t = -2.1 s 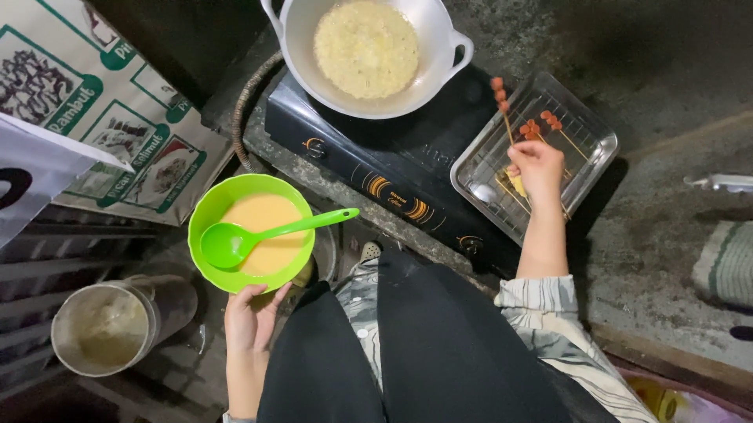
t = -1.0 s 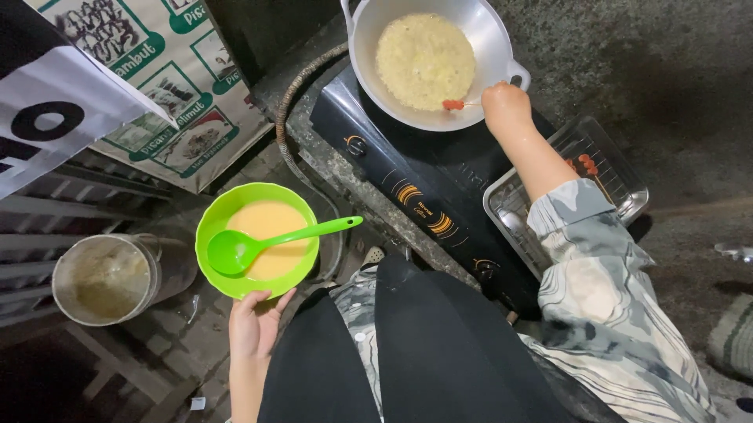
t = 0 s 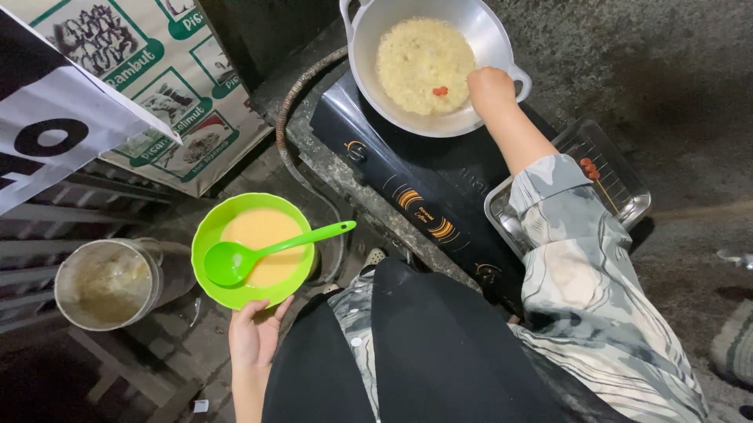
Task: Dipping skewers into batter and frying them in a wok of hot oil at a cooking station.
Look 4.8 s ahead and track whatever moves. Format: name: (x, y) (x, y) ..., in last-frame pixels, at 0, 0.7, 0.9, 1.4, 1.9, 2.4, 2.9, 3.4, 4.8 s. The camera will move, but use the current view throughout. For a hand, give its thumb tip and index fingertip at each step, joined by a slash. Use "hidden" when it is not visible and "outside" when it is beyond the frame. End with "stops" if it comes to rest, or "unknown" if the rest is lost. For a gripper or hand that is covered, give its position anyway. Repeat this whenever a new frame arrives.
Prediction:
green plastic batter bowl: (253, 251) (256, 249) (252, 252) (247, 250) (243, 250) (234, 251) (240, 244) stops
green plastic ladle: (258, 254) (261, 251) (258, 253) (252, 253) (248, 253) (241, 252) (247, 246) stops
bamboo skewer with sausage pieces: (453, 92) (456, 102) (451, 92) (448, 90) (441, 87) (434, 60) (471, 72) (432, 79) (446, 80)
left hand: (265, 299)/(249, 274) (268, 298)/(248, 270) (266, 300)/(248, 274) (260, 298)/(238, 272) (256, 297)/(236, 271) (250, 295)/(227, 270) (255, 289)/(233, 263) stops
right hand: (492, 92)/(483, 98) (490, 97)/(487, 103) (484, 98)/(478, 104) (481, 91)/(475, 99) (473, 90)/(466, 95) (464, 70)/(455, 71) (489, 74)/(493, 78) (464, 81)/(460, 81) (468, 78)/(467, 85)

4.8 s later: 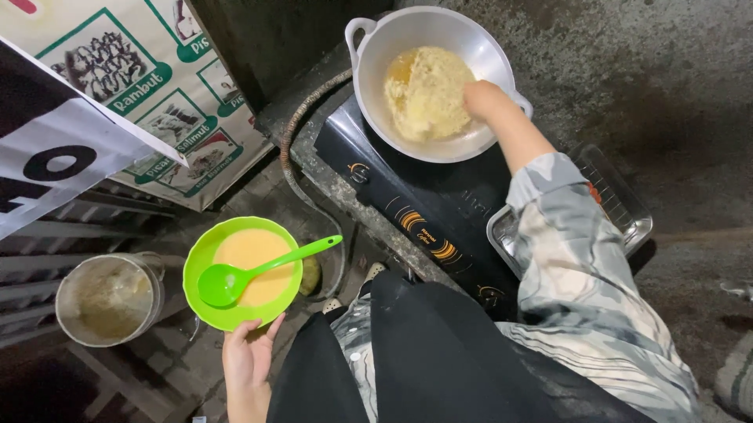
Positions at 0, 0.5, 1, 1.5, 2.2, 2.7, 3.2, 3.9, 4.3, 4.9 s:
bamboo skewer with sausage pieces: (448, 105) (453, 103) (434, 96) (431, 109) (437, 106) (466, 120) (429, 89) (422, 92) (426, 107) (438, 141)
right hand: (470, 103)/(469, 109) (478, 102)/(473, 105) (461, 93)/(455, 90) (464, 106)/(460, 113) (459, 113)/(455, 116) (509, 112)/(506, 119) (461, 93)/(451, 100) (454, 95)/(445, 92) (458, 105)/(452, 111) (483, 147)/(477, 151)

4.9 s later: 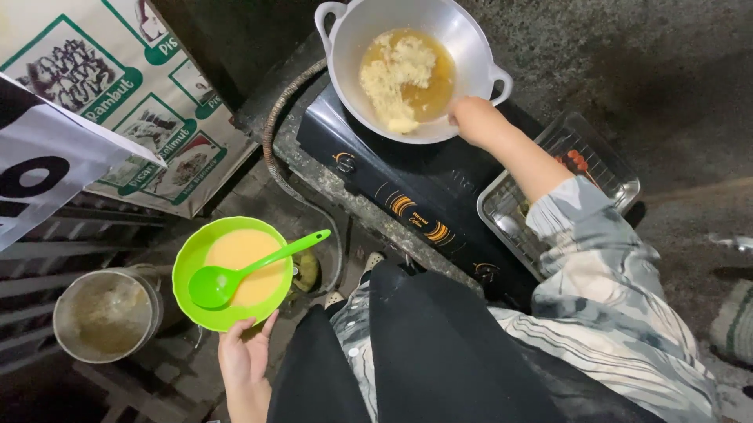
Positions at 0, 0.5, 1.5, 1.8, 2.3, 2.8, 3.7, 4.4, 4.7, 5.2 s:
bamboo skewer with sausage pieces: (421, 122) (438, 132) (446, 126) (432, 110) (432, 62) (417, 65) (396, 95) (440, 98) (444, 96) (421, 102)
right hand: (467, 124)/(461, 128) (460, 153)/(474, 155) (487, 136)/(487, 136) (473, 112)/(467, 115) (473, 68)/(470, 69) (453, 70)/(446, 72) (434, 86)/(432, 100) (476, 107)/(475, 120) (475, 95)/(482, 111) (460, 99)/(454, 103)

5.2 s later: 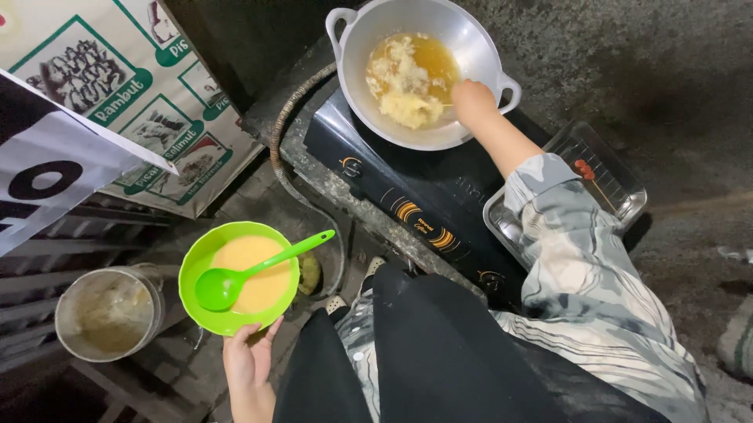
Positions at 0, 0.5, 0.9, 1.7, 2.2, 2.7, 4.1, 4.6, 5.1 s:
green plastic batter bowl: (239, 278) (236, 281) (232, 281) (236, 263) (234, 267) (230, 272) (225, 282) (229, 274) (232, 280)
green plastic ladle: (246, 275) (243, 277) (239, 276) (244, 259) (241, 264) (238, 269) (233, 277) (236, 270) (240, 275)
bamboo skewer with sausage pieces: (431, 107) (389, 79) (384, 83) (471, 125) (466, 121) (451, 117) (396, 75) (454, 77) (443, 60)
left hand: (257, 321)/(233, 295) (256, 322)/(230, 297) (250, 319)/(227, 296) (251, 310)/(229, 277) (249, 314)/(225, 281) (248, 318)/(225, 289) (246, 320)/(221, 297) (248, 315)/(223, 288) (252, 318)/(222, 295)
right hand: (470, 105)/(464, 109) (429, 88)/(422, 94) (413, 90)/(413, 95) (495, 153)/(491, 155) (496, 144)/(495, 143) (489, 114)/(484, 112) (439, 74)/(432, 80) (488, 86)/(482, 95) (479, 71)/(474, 67)

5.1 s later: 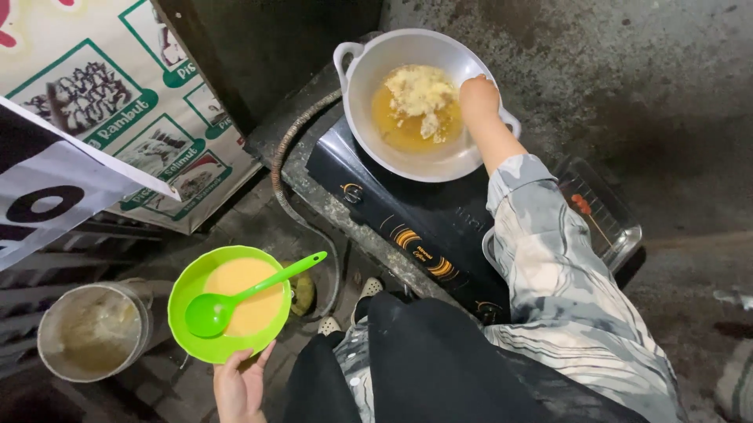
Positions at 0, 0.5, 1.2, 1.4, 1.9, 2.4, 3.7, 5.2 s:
green plastic batter bowl: (229, 304) (227, 307) (229, 306) (228, 308) (228, 310) (227, 316) (229, 305) (243, 288)
green plastic ladle: (238, 298) (234, 302) (237, 301) (235, 302) (235, 305) (234, 311) (237, 301) (251, 284)
bamboo skewer with sausage pieces: (445, 89) (418, 79) (404, 97) (404, 100) (401, 100) (387, 95) (438, 67) (416, 143)
left hand: (248, 344)/(218, 319) (247, 344)/(218, 322) (249, 342)/(225, 322) (250, 345)/(223, 325) (251, 351)/(220, 327) (249, 355)/(221, 332) (247, 348)/(216, 323) (260, 334)/(237, 303)
right hand: (479, 101)/(474, 97) (447, 97)/(444, 102) (438, 97)/(431, 100) (441, 98)/(438, 105) (440, 93)/(431, 99) (428, 100)/(416, 102) (471, 94)/(459, 94) (454, 137)/(448, 135)

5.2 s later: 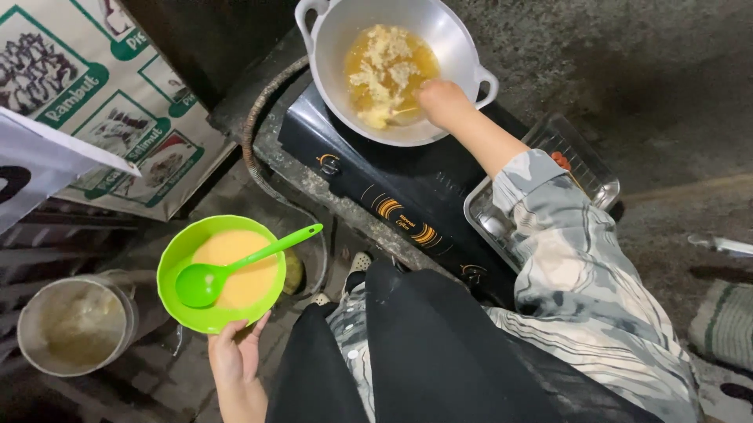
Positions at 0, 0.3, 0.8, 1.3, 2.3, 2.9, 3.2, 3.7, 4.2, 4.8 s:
green plastic batter bowl: (221, 274) (222, 279) (218, 291) (228, 285) (232, 278) (235, 270) (231, 267) (230, 271) (229, 278) (228, 291)
green plastic ladle: (229, 269) (229, 274) (224, 286) (235, 280) (239, 275) (242, 266) (238, 262) (235, 266) (235, 274) (234, 285)
bamboo skewer with sausage pieces: (393, 113) (379, 110) (408, 64) (466, 82) hidden (437, 81) (425, 95) (417, 121) (424, 98) (392, 100)
left hand: (243, 319)/(216, 290) (246, 323)/(216, 297) (241, 330)/(214, 307) (249, 333)/(220, 301) (252, 328)/(225, 298) (253, 318)/(229, 287) (252, 314)/(227, 285) (251, 317)/(225, 289) (250, 324)/(223, 295) (252, 336)/(223, 309)
right hand: (432, 104)/(426, 103) (417, 108)/(410, 115) (434, 76)/(433, 77) (489, 104)/(489, 106) unknown

